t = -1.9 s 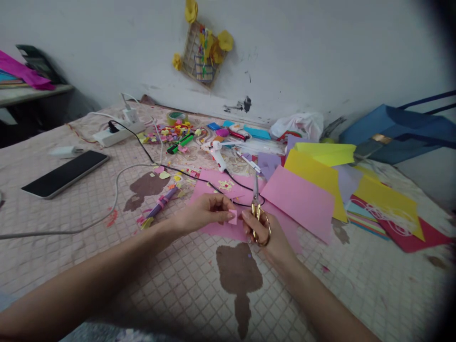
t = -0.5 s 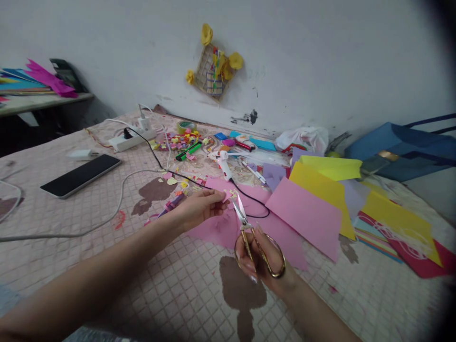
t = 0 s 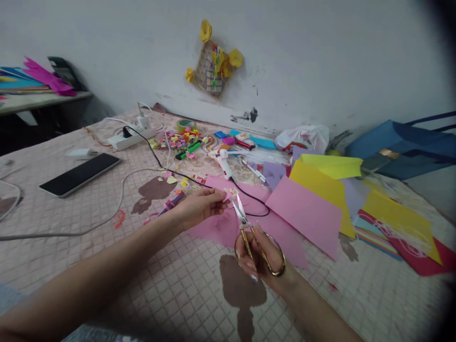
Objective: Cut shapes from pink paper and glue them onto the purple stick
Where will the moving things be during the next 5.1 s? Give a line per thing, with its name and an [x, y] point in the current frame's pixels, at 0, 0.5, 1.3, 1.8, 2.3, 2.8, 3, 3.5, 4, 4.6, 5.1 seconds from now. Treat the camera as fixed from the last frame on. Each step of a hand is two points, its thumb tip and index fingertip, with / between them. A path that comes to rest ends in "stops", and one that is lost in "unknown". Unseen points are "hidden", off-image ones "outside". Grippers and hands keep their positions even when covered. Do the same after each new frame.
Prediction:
gold-handled scissors: [245, 225] [246, 225] [254, 220] [254, 218] [254, 223] [265, 215] [266, 215] [262, 217] stops
small pink paper piece: [228, 197] [231, 203] [221, 205] [219, 199] [245, 235] [247, 229] [244, 229] stops
left hand: [229, 196]/[225, 198] [234, 204]/[227, 207] [224, 207]/[220, 210] [221, 204]/[221, 204] [246, 232]/[246, 234] [246, 231]/[244, 231] [246, 233]/[244, 229] [245, 230]/[243, 230] [244, 230]/[239, 229] [248, 232]/[240, 230] [249, 235]/[238, 236]
right hand: [253, 225]/[241, 256] [254, 224]/[243, 254] [256, 222]/[251, 246] [254, 220]/[248, 242] [246, 230]/[251, 239] [249, 226]/[250, 232] [248, 227]/[250, 232] [247, 228]/[249, 234] [248, 227]/[247, 236] stops

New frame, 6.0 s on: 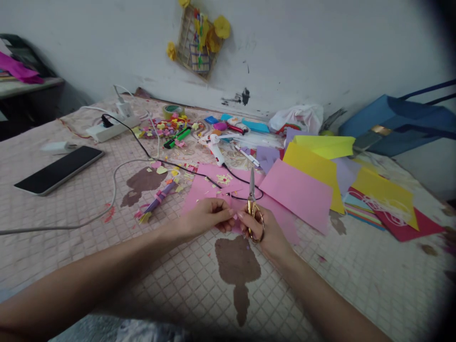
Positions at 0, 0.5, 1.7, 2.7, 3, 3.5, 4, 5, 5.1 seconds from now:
gold-handled scissors: [252, 201] [254, 201] [250, 205] [243, 210] [253, 203] [246, 207] [242, 211] [252, 198] [254, 199]
small pink paper piece: [236, 216] [235, 212] [230, 202] [225, 192] [234, 212] [233, 217] [231, 218] [237, 213] [236, 211]
left hand: [240, 214]/[232, 221] [238, 215]/[229, 218] [233, 201]/[227, 206] [227, 192]/[222, 196] [238, 212]/[231, 215] [207, 185]/[208, 187] [209, 191]/[210, 192] [235, 217]/[235, 215] [235, 216]/[235, 215]
right hand: [238, 212]/[242, 220] [240, 209]/[243, 219] [238, 211]/[241, 221] [235, 215]/[239, 227] [237, 214]/[239, 218] [235, 219]/[239, 224] [232, 220]/[236, 224] [239, 208]/[240, 214] [239, 207]/[241, 214]

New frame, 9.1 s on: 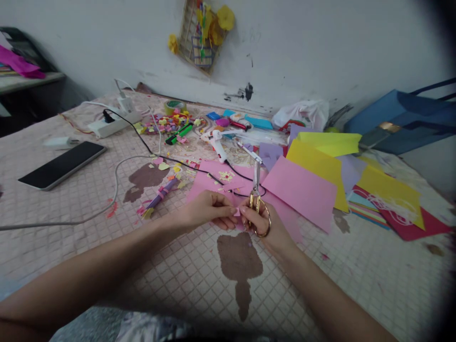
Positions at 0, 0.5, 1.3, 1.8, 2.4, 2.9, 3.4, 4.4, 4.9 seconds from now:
gold-handled scissors: [255, 196] [254, 196] [253, 197] [252, 197] [249, 201] [240, 210] [240, 211] [242, 212] [251, 202]
small pink paper piece: [237, 212] [237, 213] [236, 210] [236, 212] [232, 195] [228, 185] [227, 185] [227, 186] [230, 192]
left hand: [242, 213]/[237, 217] [240, 213]/[235, 217] [241, 210]/[234, 218] [242, 214]/[234, 218] [235, 195]/[229, 201] [229, 185]/[224, 191] [228, 185]/[224, 191] [228, 185]/[223, 190] [231, 190]/[227, 195]
right hand: [240, 208]/[241, 214] [239, 207]/[241, 214] [238, 208]/[242, 216] [238, 207]/[241, 217] [243, 204]/[239, 219] [235, 215]/[242, 231] [234, 215]/[243, 230] [235, 216]/[243, 232] [238, 211]/[242, 217]

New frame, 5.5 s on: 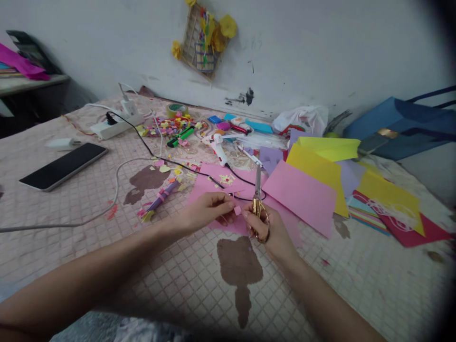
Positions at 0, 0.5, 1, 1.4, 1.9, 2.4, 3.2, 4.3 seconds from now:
gold-handled scissors: [257, 201] [254, 200] [256, 201] [257, 201] [255, 201] [246, 210] [242, 213] [243, 215]
small pink paper piece: [237, 210] [236, 212] [238, 210] [238, 211] [237, 213] [232, 196] [228, 189] [227, 189]
left hand: [239, 206]/[235, 214] [238, 209]/[232, 211] [238, 204]/[234, 212] [240, 213]/[234, 215] [240, 215]/[234, 217] [233, 195]/[228, 198] [229, 188]/[224, 194] [229, 188]/[224, 192]
right hand: [243, 212]/[245, 218] [241, 211]/[241, 218] [242, 212]/[244, 218] [242, 211]/[243, 218] [241, 213]/[243, 220] [242, 212]/[240, 230] [236, 220]/[244, 236] [236, 219]/[245, 235]

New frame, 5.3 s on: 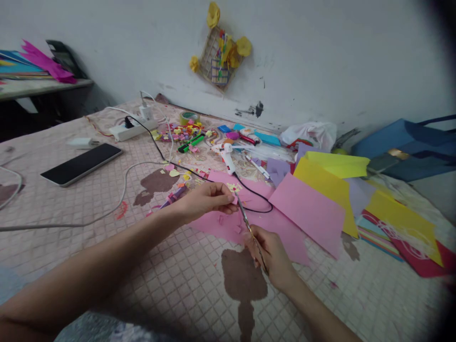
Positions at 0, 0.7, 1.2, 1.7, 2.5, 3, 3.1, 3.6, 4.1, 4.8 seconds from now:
gold-handled scissors: [249, 227] [248, 228] [262, 218] [259, 217] [263, 215] [252, 224] [251, 224] [249, 227] stops
small pink paper piece: [234, 199] [231, 200] [241, 220] [243, 228] [244, 228] [240, 206] [239, 204] [238, 201] stops
left hand: [237, 200]/[232, 201] [234, 201]/[228, 200] [245, 220]/[238, 222] [247, 227]/[243, 226] [246, 229]/[243, 228] [243, 207]/[238, 210] [242, 204]/[237, 207] [241, 200]/[236, 204] stops
right hand: [243, 231]/[251, 249] [243, 232]/[250, 252] [247, 228]/[249, 235] [246, 230]/[249, 237] [249, 226]/[250, 234] [248, 226]/[250, 245] [244, 229]/[248, 246] stops

